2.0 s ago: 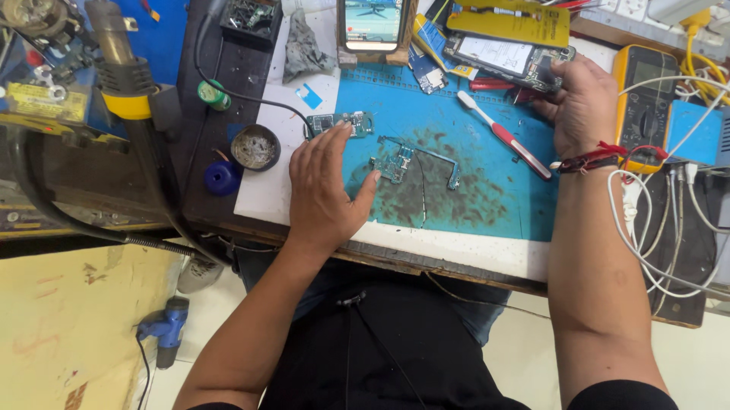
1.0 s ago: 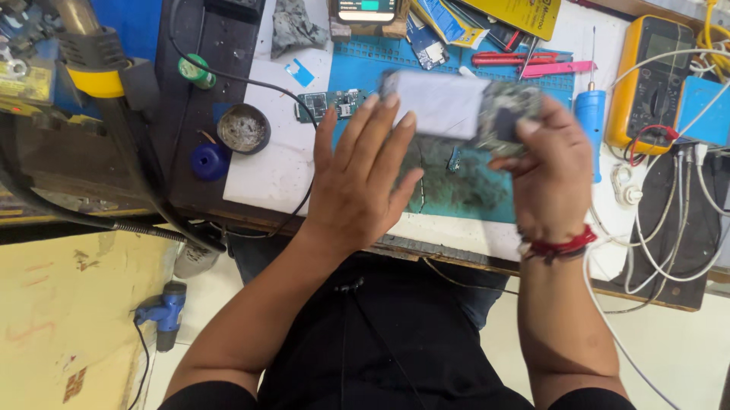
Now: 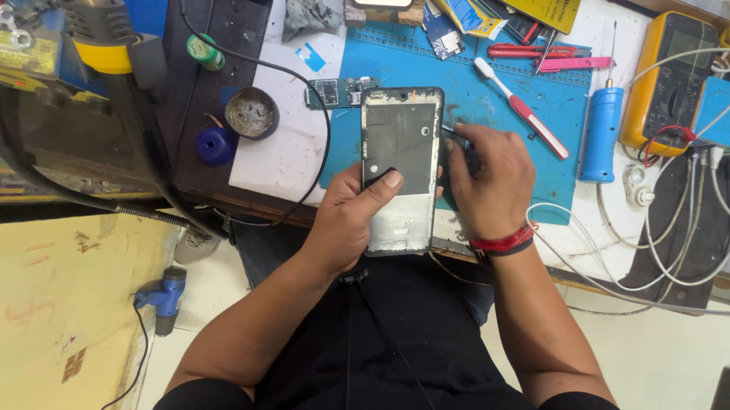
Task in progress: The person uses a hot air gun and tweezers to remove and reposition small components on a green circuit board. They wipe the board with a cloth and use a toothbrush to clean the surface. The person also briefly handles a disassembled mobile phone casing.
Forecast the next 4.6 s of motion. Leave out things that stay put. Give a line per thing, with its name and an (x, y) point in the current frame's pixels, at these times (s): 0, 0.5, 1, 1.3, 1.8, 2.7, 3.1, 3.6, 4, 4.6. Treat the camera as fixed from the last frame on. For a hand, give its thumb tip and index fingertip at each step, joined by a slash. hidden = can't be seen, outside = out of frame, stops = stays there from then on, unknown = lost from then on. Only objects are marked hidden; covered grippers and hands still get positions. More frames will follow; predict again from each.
disassembled phone casing: (400, 171) (382, 167) (378, 165) (381, 161) (385, 161) (385, 145) (548, 29) (584, 11) (598, 18) (598, 18)
L-shaped green circuit board: (448, 129) (437, 117) (439, 99) (441, 95) (444, 96) (443, 89) stops
black and yellow hot air gun: (105, 56) (105, 56) (105, 56) (105, 56) (105, 56) (105, 56) (105, 56) (105, 56) (105, 56) (108, 33)
left hand: (396, 176)/(421, 167) (328, 144)/(407, 146) (325, 146)/(397, 145) (345, 149)/(403, 151) (374, 162)/(405, 157) (373, 156)/(401, 153) (384, 205)/(400, 174) (339, 225)/(350, 200) (152, 156)/(133, 138) (168, 128)/(138, 118)
right hand: (453, 145)/(459, 130) (462, 125)/(464, 116) (489, 113)/(488, 110) (492, 112)/(492, 110) (482, 113)/(487, 114) (440, 166)/(432, 152) (566, 87)/(567, 83) (623, 64)/(619, 41) (617, 74)/(634, 41) (541, 170)/(532, 156)

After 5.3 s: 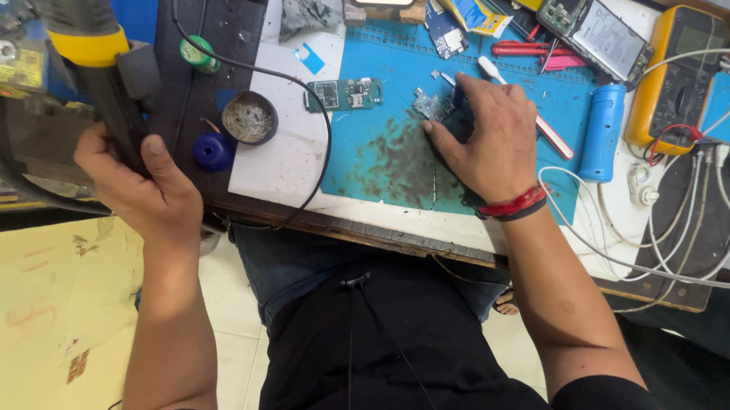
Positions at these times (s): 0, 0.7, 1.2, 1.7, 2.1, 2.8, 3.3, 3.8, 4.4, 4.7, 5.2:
L-shaped green circuit board: (436, 105) (425, 134) stops
black and yellow hot air gun: (89, 47) (213, 106) (427, 104) (369, 140) (375, 162) (407, 120) (428, 97) (426, 105) (421, 108) (418, 104) (412, 106)
metal tweezers: (549, 55) (549, 55) (549, 55) (549, 55) (549, 71) (609, 88) (530, 161) (483, 189) (482, 190) (485, 185) (481, 182)
left hand: (152, 144)/(119, 130) (244, 204)/(190, 171) (361, 321)/(355, 303) (291, 194)/(281, 167) (389, 143)/(363, 154) (434, 51)/(393, 88) (473, 22)/(448, 66) (456, 44)/(445, 81) (446, 40)/(449, 74) (441, 34)/(443, 67) (432, 36)/(437, 65)
right hand: (430, 129)/(461, 77) (392, 203)/(399, 175) (374, 160)/(358, 129) (495, 103)/(531, 94) (544, 92)/(549, 101) (637, 94)/(630, 92) (512, 157)/(513, 146) (460, 188)/(464, 179) (458, 186)/(462, 178) (460, 188)/(468, 176) (454, 192)/(462, 178)

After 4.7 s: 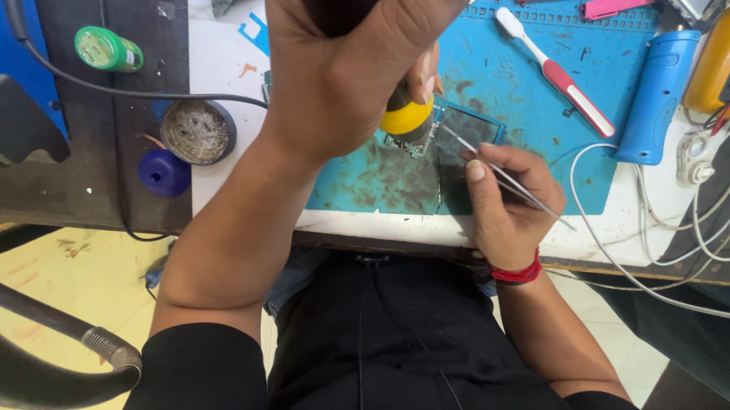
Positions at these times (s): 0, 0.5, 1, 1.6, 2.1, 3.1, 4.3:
black and yellow hot air gun: (405, 116) (397, 119) (377, 121) (377, 121) (380, 119) (382, 104) (391, 107)
left hand: outside/(447, 40) outside/(438, 38) (383, 1)/(410, 52) outside/(401, 55) outside/(401, 52) outside/(387, 51) outside/(414, 41)
right hand: (475, 166)/(485, 151) (466, 173)/(477, 158) (463, 171)/(474, 157) stops

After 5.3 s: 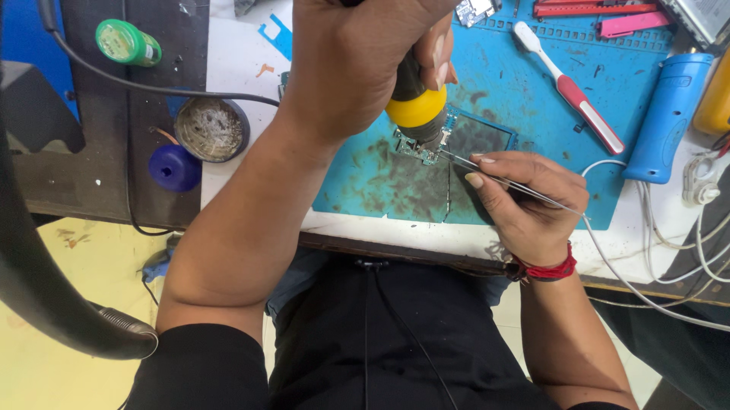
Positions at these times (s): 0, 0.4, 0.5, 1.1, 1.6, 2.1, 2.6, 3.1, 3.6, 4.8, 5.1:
black and yellow hot air gun: (416, 108) (415, 108) (415, 108) (418, 108) (419, 109) (420, 109) (410, 142) (420, 123) (443, 107) (437, 113) (436, 114)
metal tweezers: (510, 183) (509, 182) (509, 183) (510, 182) (510, 182) (511, 182) (625, 213) (628, 162) (525, 191) stops
left hand: outside/(471, 17) outside/(448, 40) outside/(445, 46) outside/(447, 42) outside/(453, 41) outside/(466, 33) (435, 24)/(404, 63) outside/(420, 41) outside/(468, 28) outside/(458, 51) outside/(462, 46)
right hand: (472, 176)/(484, 162) (472, 176)/(484, 161) (472, 176)/(484, 161) (473, 176)/(485, 161) (473, 176)/(485, 161) (473, 176)/(486, 161) (583, 211)/(618, 153) (598, 153)/(591, 134) (492, 171)/(502, 163) stops

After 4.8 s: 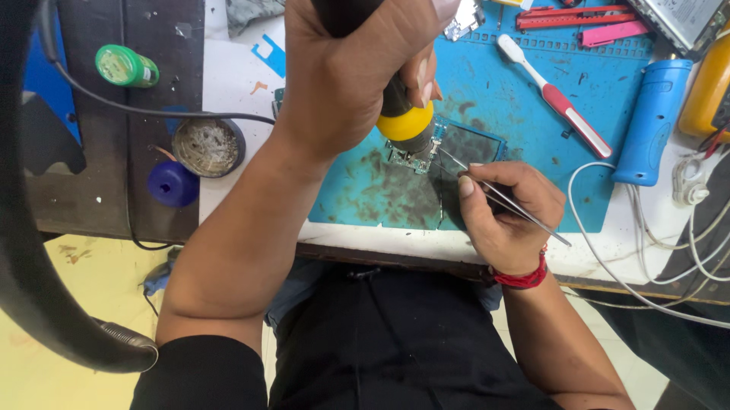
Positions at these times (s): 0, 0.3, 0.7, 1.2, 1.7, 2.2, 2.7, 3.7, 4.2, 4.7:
left hand: (428, 6)/(422, 63) (431, 3)/(424, 58) (433, 3)/(418, 52) (449, 2)/(414, 57) (450, 3)/(419, 66) (453, 8)/(426, 67) stops

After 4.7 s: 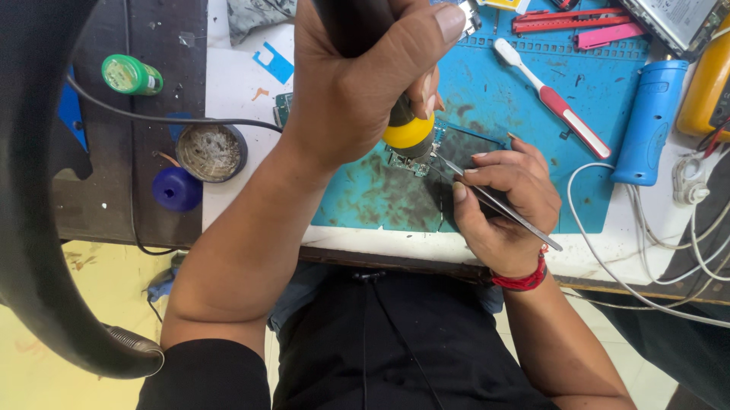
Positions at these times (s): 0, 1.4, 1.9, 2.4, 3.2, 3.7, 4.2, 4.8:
left hand: (449, 19)/(424, 76) (450, 23)/(426, 75) (452, 20)/(425, 79) (450, 22)/(427, 74) (448, 19)/(434, 71) stops

